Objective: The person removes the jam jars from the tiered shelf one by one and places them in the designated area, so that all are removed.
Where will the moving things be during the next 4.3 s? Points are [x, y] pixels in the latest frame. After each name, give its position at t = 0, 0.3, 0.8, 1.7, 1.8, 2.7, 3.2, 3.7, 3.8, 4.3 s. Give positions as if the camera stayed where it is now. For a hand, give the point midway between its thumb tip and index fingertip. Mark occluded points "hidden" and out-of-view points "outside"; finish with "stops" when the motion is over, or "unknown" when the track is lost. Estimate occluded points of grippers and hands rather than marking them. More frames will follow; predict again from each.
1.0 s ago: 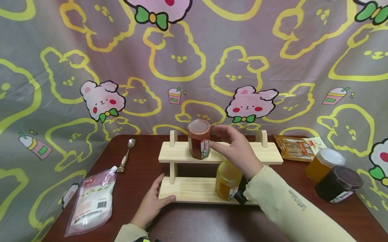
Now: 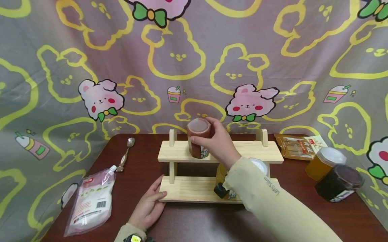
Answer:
red jam jar: [199, 138] [198, 139] [199, 139] [212, 136] [215, 135] [246, 129] [271, 128] [282, 129] [285, 130] [295, 136]
right hand: [198, 127] [197, 127] [196, 127] [209, 124] [213, 123] [245, 116] [270, 114] [283, 117] [285, 118] [297, 123]

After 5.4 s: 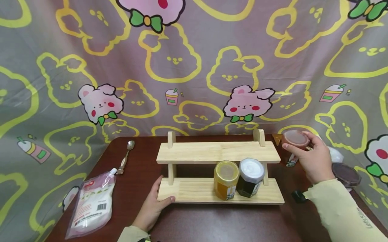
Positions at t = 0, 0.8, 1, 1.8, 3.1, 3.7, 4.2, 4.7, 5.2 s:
red jam jar: [292, 148] [286, 154] stops
dark jam jar with white lid: [250, 178] [250, 178] [250, 178] [250, 178] [250, 178] [250, 178] [250, 178] [252, 179] [259, 178]
right hand: [293, 137] [287, 147] [287, 149] [291, 150] [277, 157] [252, 167] [247, 169] [249, 170] [258, 168]

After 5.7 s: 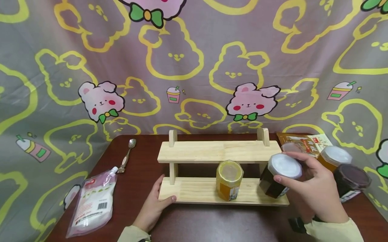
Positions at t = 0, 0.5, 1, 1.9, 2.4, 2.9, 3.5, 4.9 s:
dark jam jar with white lid: [280, 175] [297, 173] [308, 173] [304, 178] [309, 172] [311, 171] [311, 170] [314, 168]
right hand: [281, 165] [300, 162] [310, 159] [304, 167] [312, 165] [316, 162] [316, 162] [288, 159]

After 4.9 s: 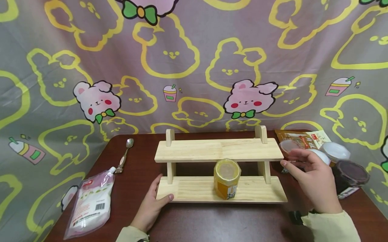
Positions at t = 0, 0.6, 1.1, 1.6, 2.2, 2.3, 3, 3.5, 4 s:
yellow jam jar with yellow lid: [227, 179] [227, 179] [227, 179] [227, 179] [227, 179] [227, 178] [233, 178] [242, 177] [255, 176]
right hand: [286, 157] [258, 179] [244, 188] [229, 182] [222, 178] [222, 177] [228, 176] [237, 176] [250, 175]

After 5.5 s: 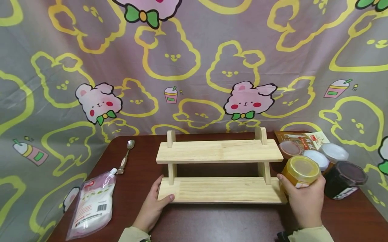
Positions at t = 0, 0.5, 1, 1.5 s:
right hand: [297, 172] [300, 175] [298, 179] [297, 181]

